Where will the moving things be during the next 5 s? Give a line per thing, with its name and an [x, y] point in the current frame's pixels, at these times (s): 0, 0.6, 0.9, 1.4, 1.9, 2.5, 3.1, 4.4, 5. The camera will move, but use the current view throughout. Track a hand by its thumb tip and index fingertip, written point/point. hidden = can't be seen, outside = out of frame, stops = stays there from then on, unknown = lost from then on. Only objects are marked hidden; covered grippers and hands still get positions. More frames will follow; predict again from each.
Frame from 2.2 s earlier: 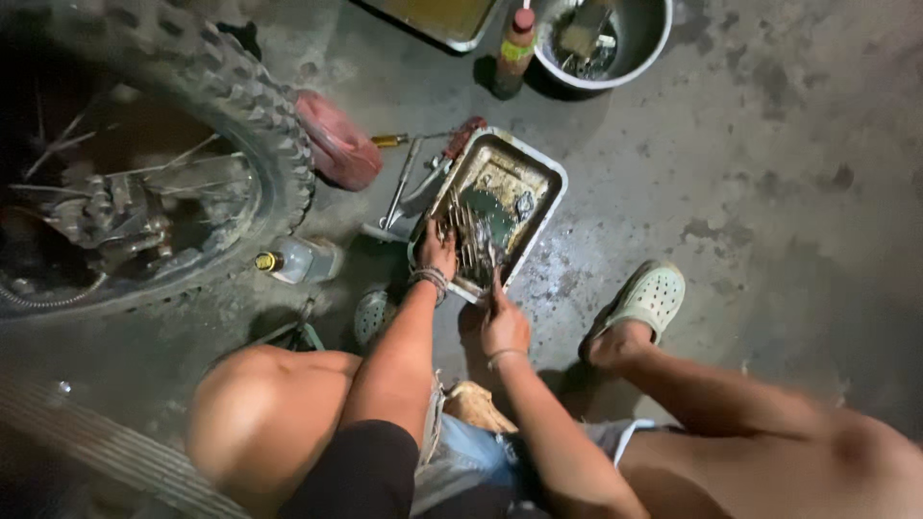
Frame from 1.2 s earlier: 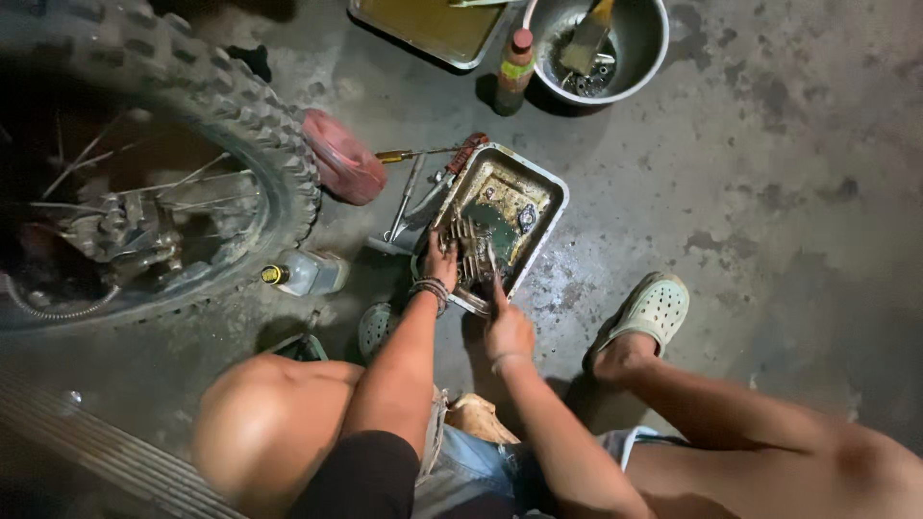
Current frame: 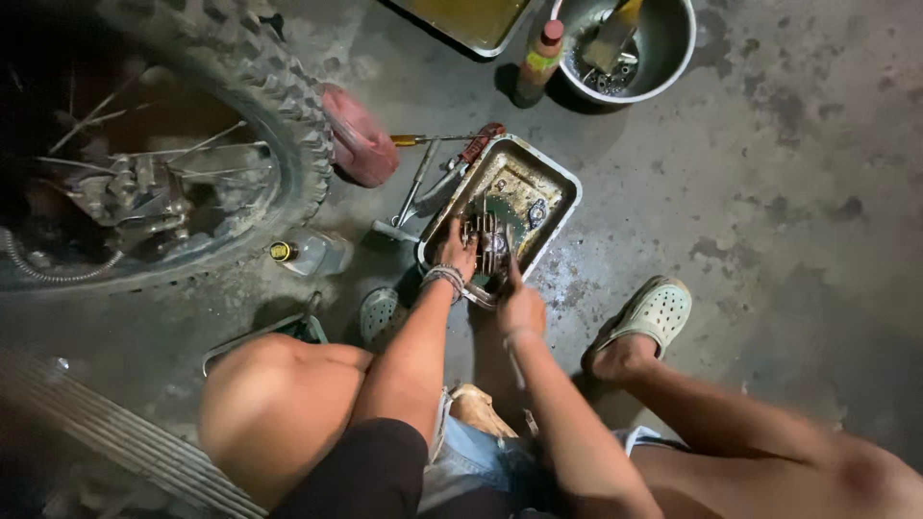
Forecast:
finned metal engine cylinder head: [486, 241] [484, 241] [477, 240] [478, 240] [482, 241] [479, 245] [460, 228] [473, 239] [475, 244]
small scrubbing brush: [511, 247] [504, 250] [499, 230] [504, 263] [509, 249] [505, 261] [515, 262] [505, 253] [501, 246]
left hand: [471, 237]/[456, 218] [452, 227]/[458, 217] [466, 233]/[450, 218] [463, 232]/[450, 216] [467, 235]/[454, 219] [461, 232]/[450, 217] [440, 218]/[421, 214] [459, 231]/[445, 219] [458, 234]/[445, 228]
right hand: [504, 305]/[507, 260] [494, 303]/[498, 262] [495, 273]/[494, 243] [499, 310]/[506, 269] [497, 293]/[501, 255] [494, 309]/[500, 269] [514, 293]/[517, 268] [494, 305]/[500, 264] [494, 292]/[498, 254]

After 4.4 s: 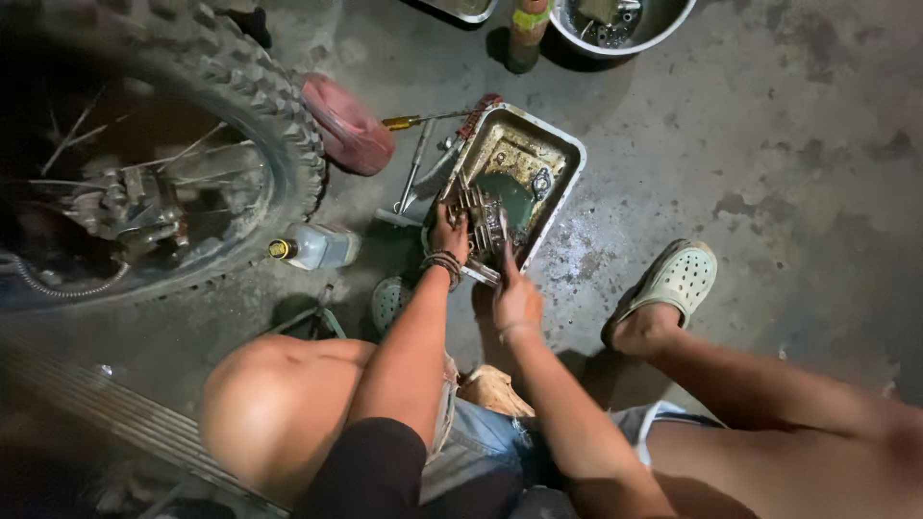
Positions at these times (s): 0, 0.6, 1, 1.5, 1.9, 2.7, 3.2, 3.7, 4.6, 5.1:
small scrubbing brush: [505, 232] [500, 225] [515, 233] [499, 262] [512, 258] [491, 260] [509, 240] [501, 253] [498, 226] [505, 220]
right hand: [498, 286]/[501, 243] [497, 274]/[497, 233] [512, 281]/[514, 240] [499, 307]/[499, 269] [499, 283]/[502, 270] [474, 289]/[480, 273] [505, 290]/[509, 247] [503, 301]/[497, 264] [498, 286]/[500, 238] [502, 270]/[500, 231]

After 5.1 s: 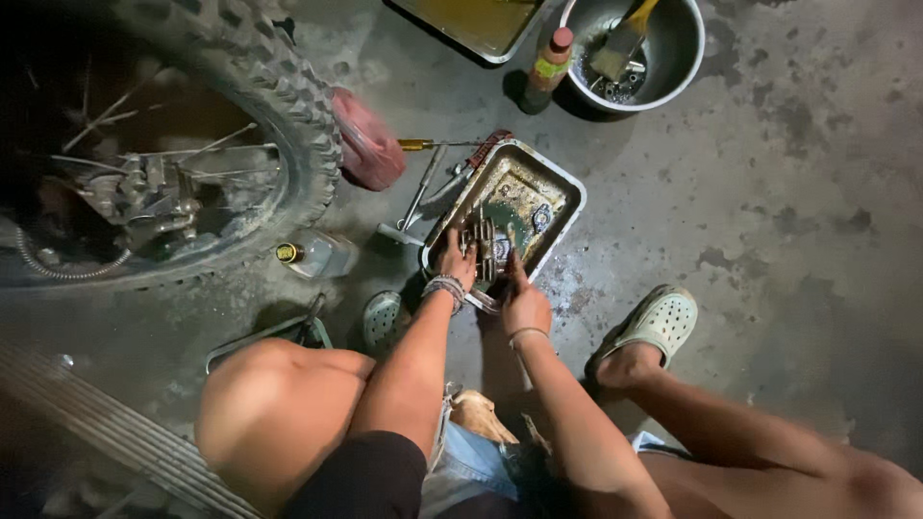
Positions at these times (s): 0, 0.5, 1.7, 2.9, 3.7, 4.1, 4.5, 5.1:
small scrubbing brush: [513, 245] [501, 248] [505, 267] [507, 272] [500, 279] [509, 275] [507, 260] [502, 257]
right hand: [506, 293]/[508, 255] [501, 290]/[503, 262] [498, 318]/[501, 278] [500, 323]/[506, 282] [490, 323]/[496, 284] [499, 321]/[506, 281] [494, 302]/[501, 265] [495, 308]/[500, 263]

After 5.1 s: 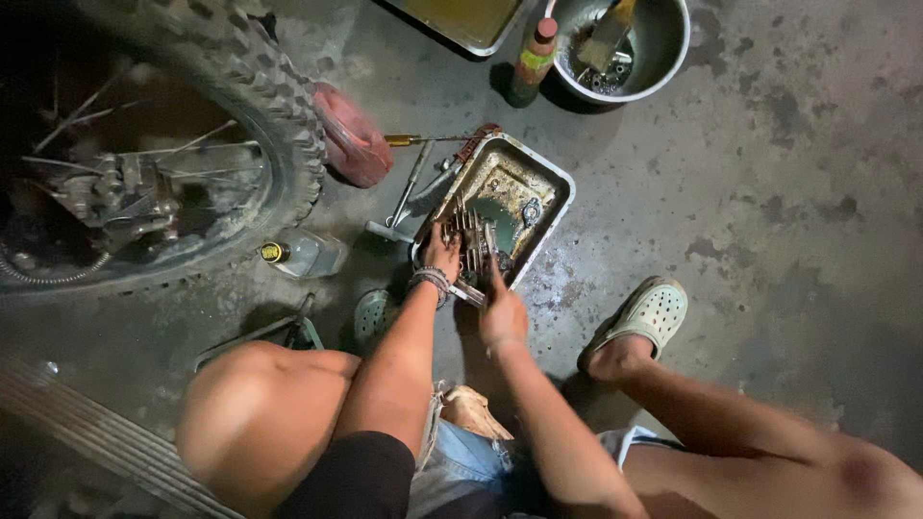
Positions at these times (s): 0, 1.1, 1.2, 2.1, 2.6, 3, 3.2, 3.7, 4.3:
small scrubbing brush: [492, 252] [494, 255] [497, 261] [492, 239] [495, 267] [487, 268] [485, 237] [486, 256] [496, 232]
right hand: [487, 304]/[490, 258] [491, 313]/[493, 264] [496, 317]/[495, 270] [491, 287]/[487, 247] [489, 321]/[490, 277] [487, 316]/[486, 280] [480, 284]/[479, 247] [482, 309]/[482, 266] [485, 276]/[486, 247]

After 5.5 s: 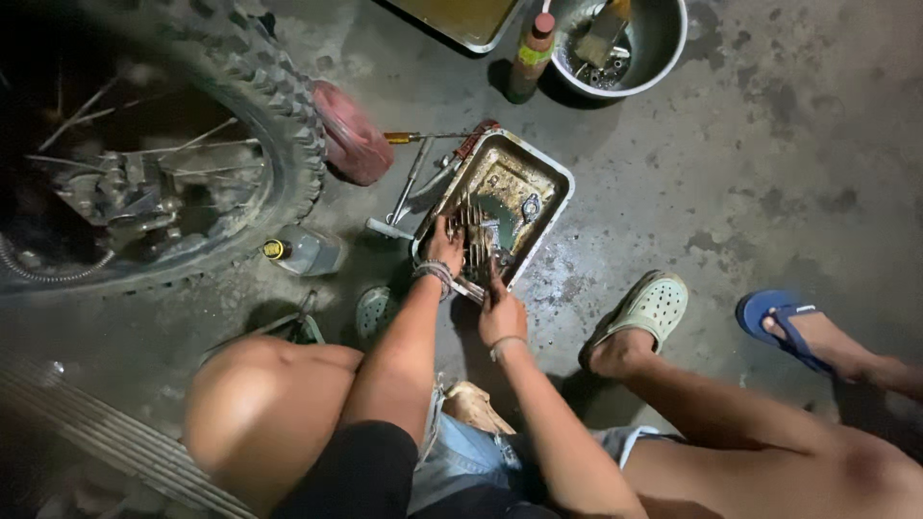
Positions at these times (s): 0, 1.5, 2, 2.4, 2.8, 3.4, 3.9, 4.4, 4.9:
small scrubbing brush: [492, 254] [499, 251] [489, 241] [496, 230] [499, 242] [516, 223] [518, 236] [503, 249] [499, 246]
right hand: [485, 295]/[485, 270] [488, 290]/[492, 262] [485, 281]/[486, 254] [487, 272]/[490, 233] [490, 288]/[496, 249] [514, 254]/[516, 233] [522, 250]/[523, 236] [503, 260]/[507, 264] [498, 260]/[496, 266]

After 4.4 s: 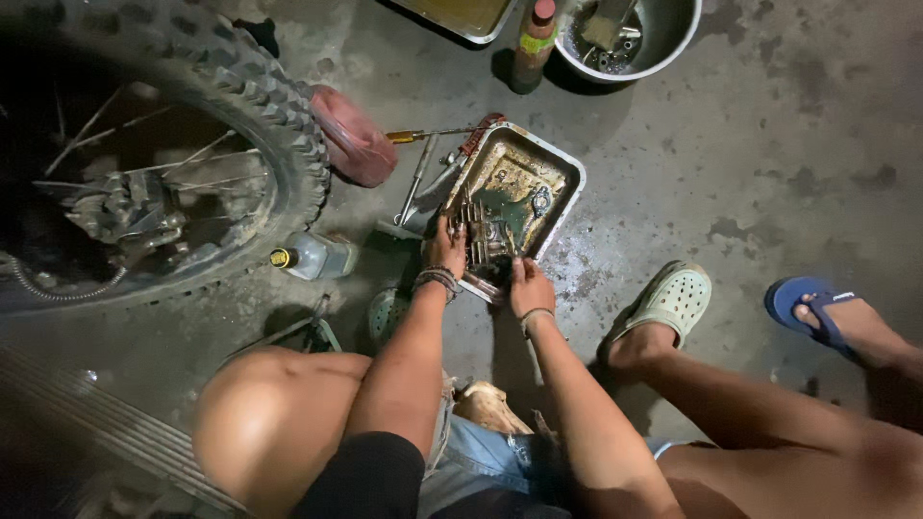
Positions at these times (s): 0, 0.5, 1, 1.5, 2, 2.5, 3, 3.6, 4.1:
small scrubbing brush: [513, 248] [508, 245] [508, 245] [508, 255] [510, 241] [508, 262] [508, 237] [502, 265] [504, 269]
right hand: [513, 260]/[518, 263] [507, 260]/[506, 266] [504, 262]/[506, 275] [509, 267]/[510, 282] [510, 254]/[514, 267] [510, 271]/[514, 284] [500, 255]/[505, 274] [504, 274]/[506, 286] [503, 281]/[505, 285]

